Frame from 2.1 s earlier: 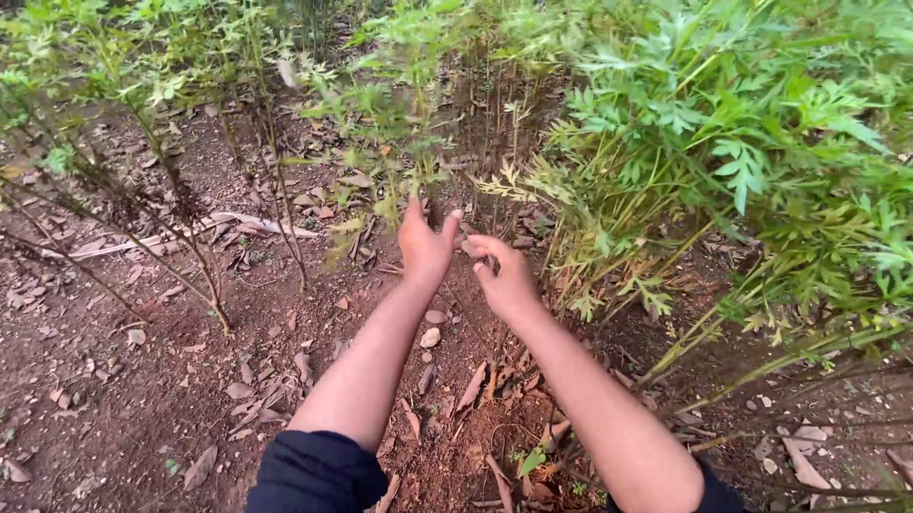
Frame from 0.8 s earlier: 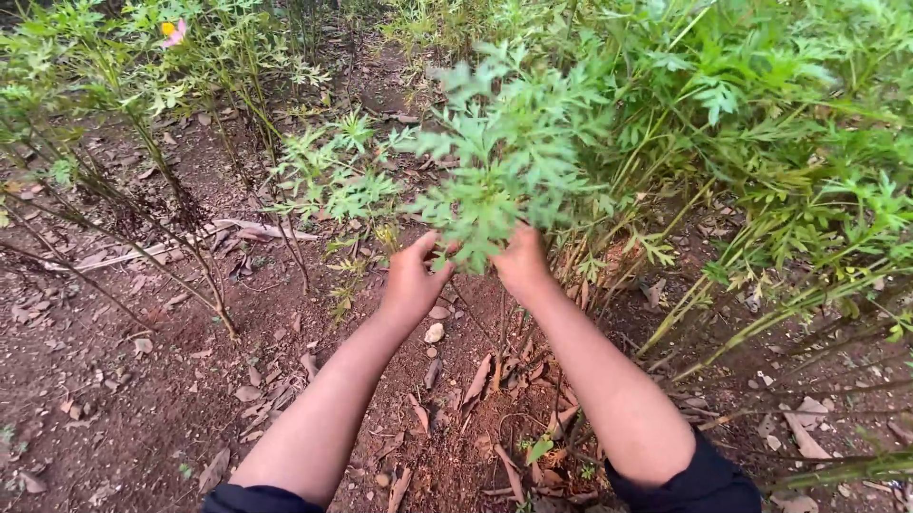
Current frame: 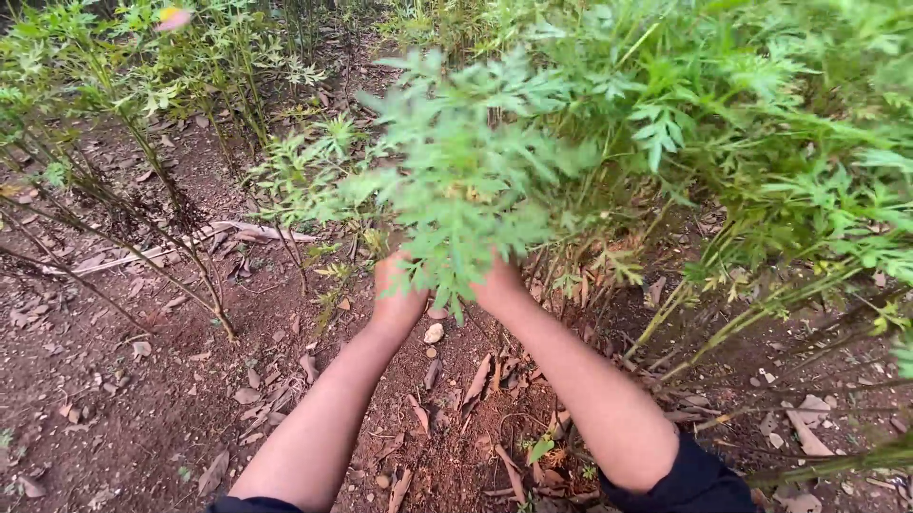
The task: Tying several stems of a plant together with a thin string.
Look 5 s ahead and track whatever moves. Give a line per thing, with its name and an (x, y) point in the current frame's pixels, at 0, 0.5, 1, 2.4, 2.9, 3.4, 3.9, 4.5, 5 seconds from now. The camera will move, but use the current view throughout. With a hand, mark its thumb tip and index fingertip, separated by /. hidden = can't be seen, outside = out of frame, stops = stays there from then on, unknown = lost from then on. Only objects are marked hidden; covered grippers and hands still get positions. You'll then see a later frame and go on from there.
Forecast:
leafy green plant stems: (456, 192) (510, 196) (465, 187) (505, 218) (447, 203) (384, 186) (432, 119) stops
left hand: (431, 262)/(433, 255) (445, 269)/(442, 241) (435, 274)/(434, 265) (444, 287)/(440, 275) (423, 292)/(424, 283) (432, 290)/(438, 277) (409, 305)/(420, 283) (442, 318)/(459, 301) (625, 473)/(597, 445)
right hand: (480, 259)/(471, 250) (483, 254)/(479, 262) (465, 255)/(463, 253) (459, 291)/(452, 273) (467, 307)/(451, 285) (472, 313)/(448, 277) (417, 337)/(404, 299) (472, 414)/(462, 408) (527, 457)/(521, 448)

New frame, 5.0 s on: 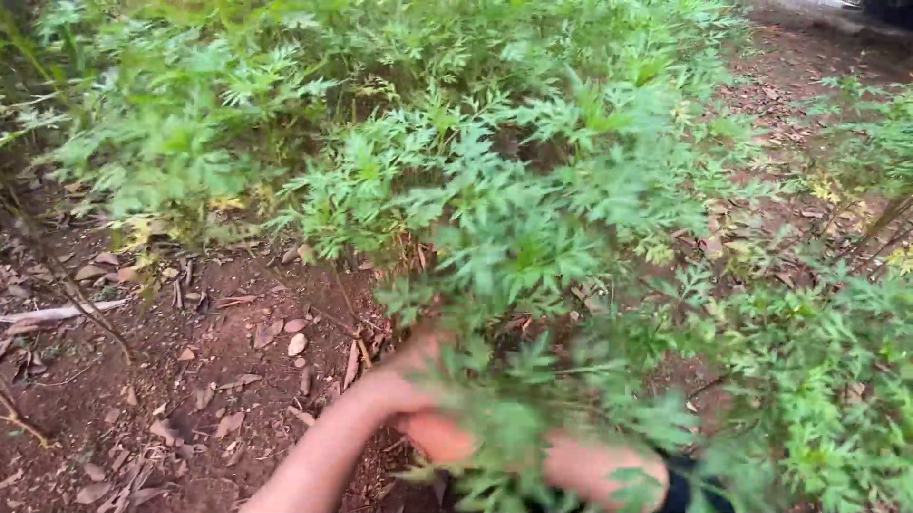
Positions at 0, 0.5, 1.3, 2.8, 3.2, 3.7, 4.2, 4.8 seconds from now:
tall bunch of leafy plant stems: hidden hidden (430, 123) (348, 106) (400, 92) (388, 100) (381, 102) (372, 106)
thin string: hidden hidden hidden (372, 202) (379, 209) (388, 219) (388, 220) (395, 217)
left hand: (460, 394)/(444, 384) (409, 310)/(421, 302) (459, 363)/(468, 370) (361, 210)/(367, 200) (357, 227)/(350, 196) (397, 231)/(395, 225) (384, 230)/(391, 230) (381, 231)/(388, 225)
right hand: (415, 427)/(410, 422) (438, 442)/(459, 420) (396, 364)/(378, 313) (399, 223)/(393, 208) (424, 207)/(413, 165) (405, 183)/(396, 163) (404, 183)/(379, 161) (416, 172)/(399, 172)

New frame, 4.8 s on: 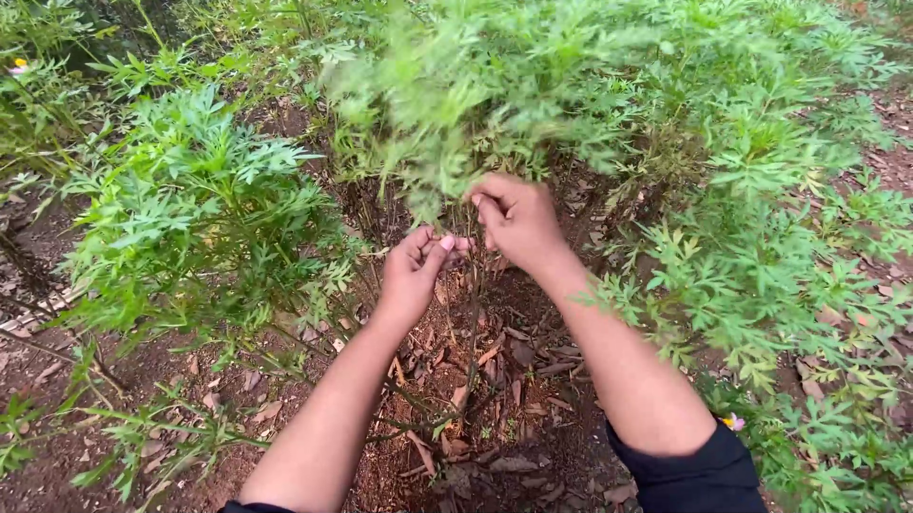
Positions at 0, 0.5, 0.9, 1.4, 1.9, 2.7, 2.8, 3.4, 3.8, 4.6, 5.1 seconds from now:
tall bunch of leafy plant stems: (449, 135) (469, 141) (466, 144) (484, 137) (466, 138) (462, 138) (462, 136) (461, 133) (449, 129) (477, 137) (472, 134)
thin string: (456, 235) (449, 236) (455, 239) (455, 237) (462, 249) (464, 262) (465, 267) hidden hidden hidden hidden
left hand: (442, 246)/(450, 241) (455, 252)/(459, 246) (451, 252)/(458, 248) (449, 249)/(457, 245) (460, 262)/(454, 246) (454, 266)/(454, 254) (455, 265)/(453, 251) (454, 273)/(449, 257) (476, 276)/(466, 252) (477, 277)/(480, 260) (475, 278)/(477, 261)
right hand: (481, 197)/(466, 195) (479, 224)/(476, 214) (502, 230)/(482, 224) (487, 212)/(480, 214) (478, 249)/(470, 239) (473, 270)/(476, 253) (474, 270)/(474, 256) (506, 227)/(515, 202) (484, 200)/(480, 186) (512, 215)/(505, 214) (502, 210)/(500, 217)

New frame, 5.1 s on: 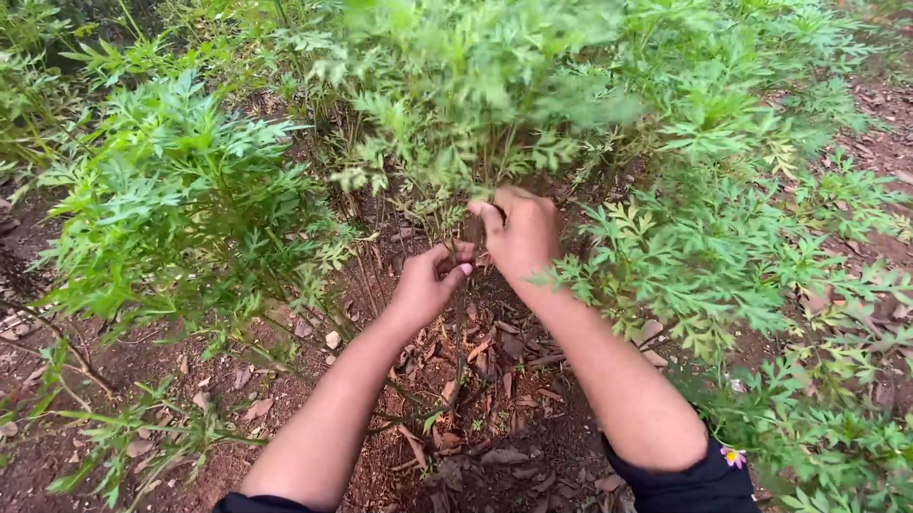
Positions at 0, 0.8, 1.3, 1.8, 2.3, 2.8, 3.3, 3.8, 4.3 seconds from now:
thin string: hidden hidden hidden hidden hidden (458, 256) (473, 244) (458, 247) (470, 247)
left hand: (464, 271)/(466, 255) (459, 275)/(463, 265) (458, 279)/(463, 268) (461, 279)/(461, 271) (456, 278)/(457, 267) (459, 277)/(459, 263) (455, 255)/(463, 241) (450, 246)/(455, 241) (458, 254)/(457, 247)
right hand: (488, 203)/(487, 210) (482, 223)/(496, 221) (479, 223)/(481, 232) (474, 207)/(470, 167) (496, 215)/(482, 211) (478, 250)/(480, 242) (491, 243)/(483, 234) (464, 253)/(465, 250) (478, 242)/(474, 246)

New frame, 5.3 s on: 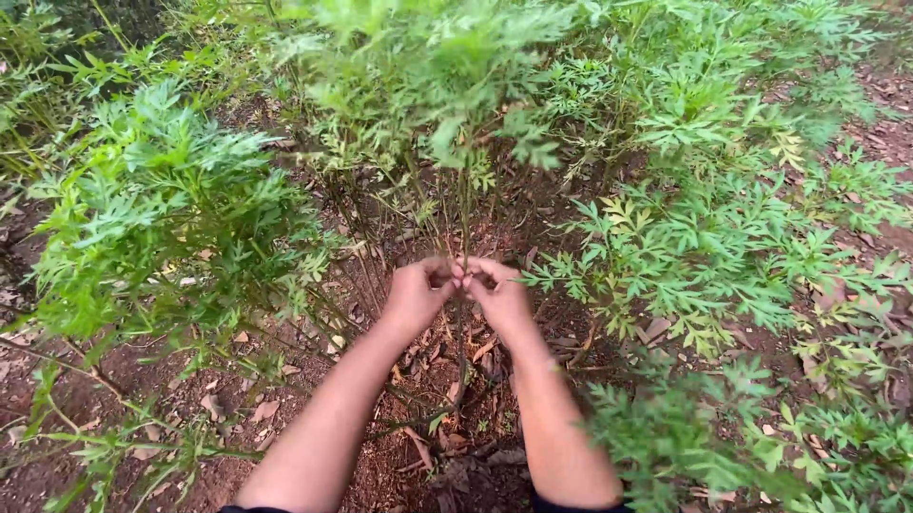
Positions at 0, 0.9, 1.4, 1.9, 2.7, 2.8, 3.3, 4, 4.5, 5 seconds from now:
tall bunch of leafy plant stems: (449, 135) (438, 134) (432, 139) (421, 136) (450, 80) stops
short leafy plant stem: hidden hidden hidden hidden hidden hidden (524, 129) (543, 152) stops
left hand: (451, 286)/(452, 280) (445, 283)/(447, 283) (442, 278)/(443, 279) (438, 266)/(436, 268) (488, 247)/(497, 242) (486, 236)/(494, 223) (511, 197)/(502, 162) (468, 166)/(482, 161) (507, 214)/(516, 205) (507, 214)/(513, 208)
right hand: (470, 282)/(464, 262) (471, 300)/(465, 290) (478, 348)/(462, 319) (460, 343)/(458, 330) (526, 205)/(546, 171) (520, 193)/(542, 153) (518, 197)/(517, 177) (522, 209)/(525, 198) (520, 224)/(519, 214) (530, 219)/(526, 219)

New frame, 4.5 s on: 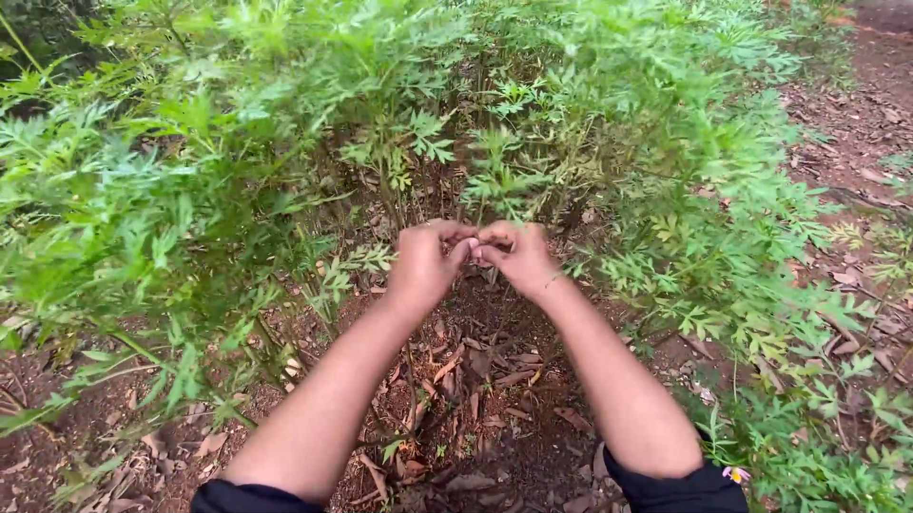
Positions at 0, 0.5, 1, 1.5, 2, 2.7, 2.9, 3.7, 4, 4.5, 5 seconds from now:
short leafy plant stem: (492, 185) (492, 185) (474, 184) (482, 202) (446, 194) (410, 187) (396, 194) (409, 196) (411, 192) (376, 208) (381, 194)
left hand: (464, 242)/(472, 234) (464, 243)/(469, 237) (455, 243)/(463, 238) (462, 266)/(469, 261) (449, 263)/(455, 263) (451, 271)/(458, 268) (448, 271)/(455, 264) (439, 265)/(438, 271) (443, 270)/(443, 274) (436, 272)/(444, 270) (425, 264)/(432, 260)
right hand: (478, 251)/(477, 242) (487, 246)/(483, 246) (487, 267)/(474, 250) (486, 280)/(479, 276) (484, 276)/(471, 256) (470, 274)/(465, 265) (476, 268)/(472, 267) (482, 296)/(476, 294) (473, 322)/(468, 318) (491, 308)/(490, 308) (494, 276)/(507, 289)

